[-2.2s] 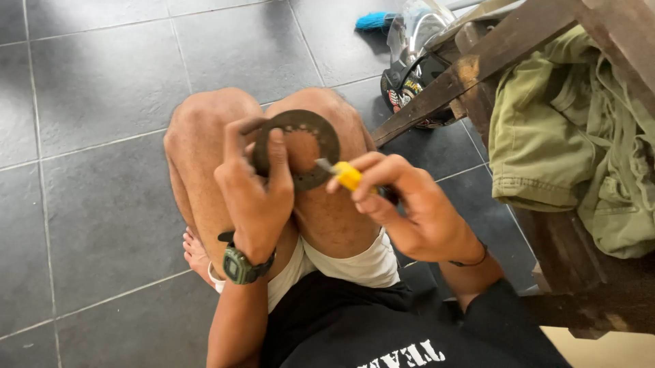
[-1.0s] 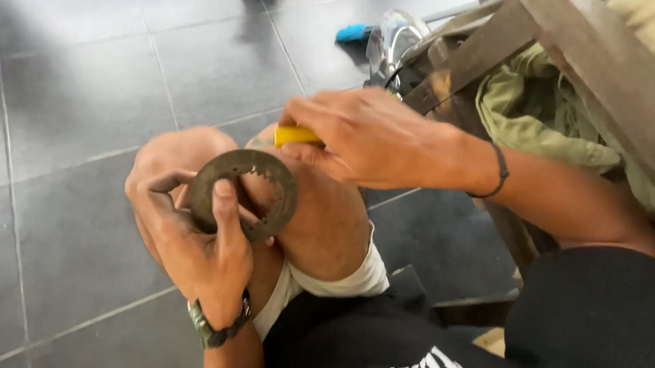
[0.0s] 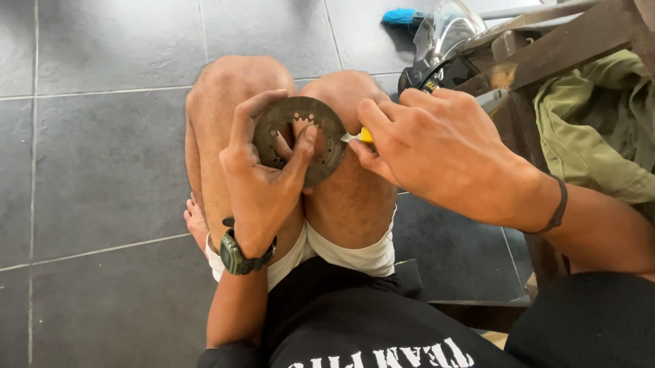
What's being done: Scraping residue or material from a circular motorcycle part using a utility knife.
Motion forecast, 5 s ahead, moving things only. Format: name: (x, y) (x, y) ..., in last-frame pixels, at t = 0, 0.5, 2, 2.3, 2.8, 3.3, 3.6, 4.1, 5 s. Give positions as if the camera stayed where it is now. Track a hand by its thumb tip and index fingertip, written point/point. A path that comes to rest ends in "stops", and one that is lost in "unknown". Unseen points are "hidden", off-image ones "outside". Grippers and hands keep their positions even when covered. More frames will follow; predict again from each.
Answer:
dark toothed metal ring plate: (299, 141) (304, 145) (317, 117) (318, 118) (320, 122) (318, 126) stops
yellow utility knife: (409, 123) (415, 124) (440, 106) (446, 107) (447, 115) (443, 132) (445, 124) (447, 118) (445, 123)
left hand: (308, 127)/(284, 99) (314, 130)/(290, 108) (341, 74)/(310, 88) (342, 77)/(313, 89) (343, 81)/(313, 95) (340, 88)/(311, 102) stops
right hand: (357, 141)/(387, 130) (360, 150)/(394, 130) (366, 113)/(405, 108) (367, 117)/(362, 89) (366, 135)/(355, 84) (371, 140)/(400, 133) (368, 129)/(394, 113) (367, 128)/(379, 100) (360, 135)/(398, 132)

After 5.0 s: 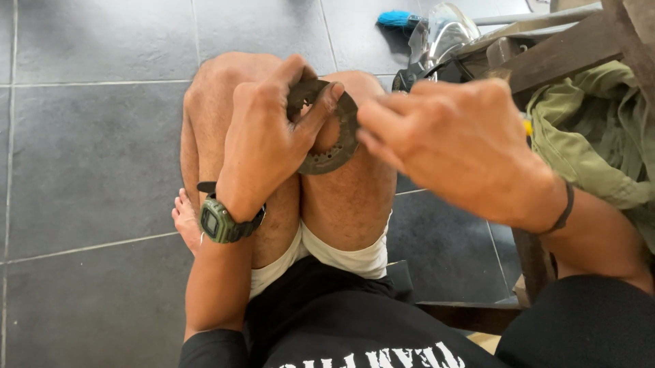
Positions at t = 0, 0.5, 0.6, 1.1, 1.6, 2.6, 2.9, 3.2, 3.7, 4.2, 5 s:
dark toothed metal ring plate: (316, 127) (317, 126) (317, 126) (320, 126) (320, 127) (337, 132) (333, 151) (334, 150) (356, 144) (352, 140) (360, 131)
yellow utility knife: (444, 127) (434, 138) (439, 130) (442, 128) (432, 124) hidden hidden (460, 115) (453, 186) (445, 221) (430, 186)
left hand: (340, 87)/(311, 102) (340, 85)/(316, 100) (338, 85)/(312, 103) (337, 86)/(312, 103) (337, 87)/(313, 99) (355, 114)/(333, 100) (365, 190)/(336, 115) (360, 179)/(318, 115) (363, 178)/(344, 116) (361, 178)/(320, 115) (381, 159)/(355, 90)
right hand: (359, 136)/(398, 134) (358, 140)/(391, 152) (358, 135)/(390, 137) (371, 116)/(399, 141) (354, 137)/(371, 101) unknown

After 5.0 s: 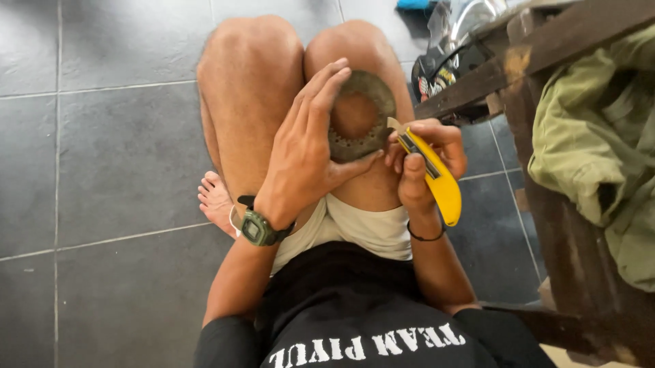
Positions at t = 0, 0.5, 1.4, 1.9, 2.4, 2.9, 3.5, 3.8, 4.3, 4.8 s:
dark toothed metal ring plate: (354, 116) (362, 120) (374, 115) (376, 117) (379, 122) (377, 134) stops
yellow utility knife: (431, 172) (431, 208) (429, 206) (426, 213) (444, 203) (459, 198) (454, 216) (442, 215) (427, 222) (428, 224)
left hand: (380, 145)/(344, 71) (389, 157)/(359, 79) (380, 156)/(350, 80) (379, 161)/(348, 83) (373, 163)/(353, 82) (399, 186)/(352, 107) (391, 170)/(348, 98) stops
right hand: (411, 156)/(417, 133) (399, 170)/(413, 171) (394, 162)/(408, 169) (394, 161)/(406, 170) (417, 157)/(429, 159) (419, 153)/(432, 157) (421, 173)/(430, 176) (402, 172)/(416, 179) (391, 178)/(404, 186) (392, 175)/(406, 185)

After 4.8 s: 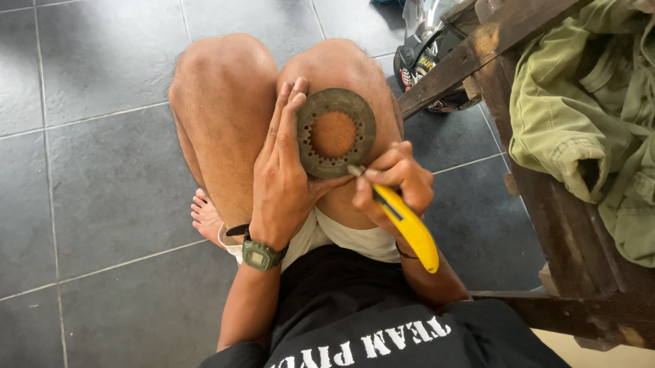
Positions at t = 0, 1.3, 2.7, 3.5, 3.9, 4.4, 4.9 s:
yellow utility knife: (403, 220) (415, 201) (412, 196) (411, 198) (406, 204) stops
right hand: (361, 173)/(376, 182) (373, 155)/(388, 164) (379, 148)/(394, 157) (375, 149)/(390, 159) stops

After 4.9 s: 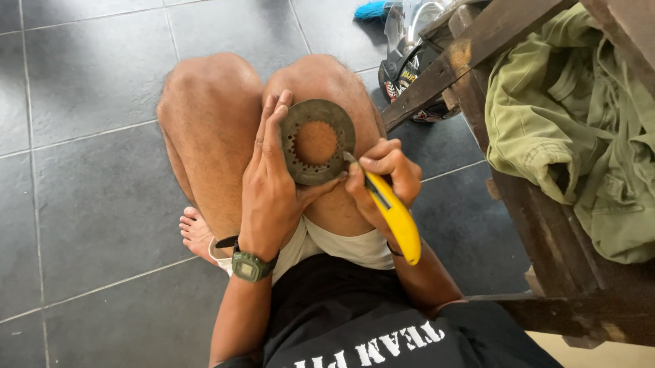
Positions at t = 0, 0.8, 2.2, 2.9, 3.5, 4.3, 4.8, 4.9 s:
yellow utility knife: (391, 210) (399, 195) (396, 193) (395, 185) (397, 188) (400, 181) (397, 180) (401, 172)
right hand: (355, 160)/(370, 169) (360, 148)/(375, 161) (359, 144)/(375, 153) (355, 139)/(370, 148) (356, 139)/(372, 149) (356, 136)/(371, 144) (355, 134)/(370, 143) (357, 131)/(374, 141)

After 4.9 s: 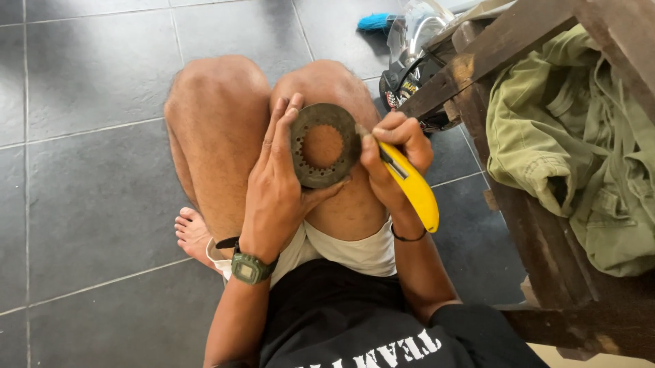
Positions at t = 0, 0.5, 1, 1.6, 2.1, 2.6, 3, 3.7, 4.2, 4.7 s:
right hand: (365, 138)/(381, 149) (362, 141)/(378, 150) (360, 140)/(375, 150) (367, 140)/(381, 148) (367, 143)/(380, 153) (366, 150)/(380, 157) stops

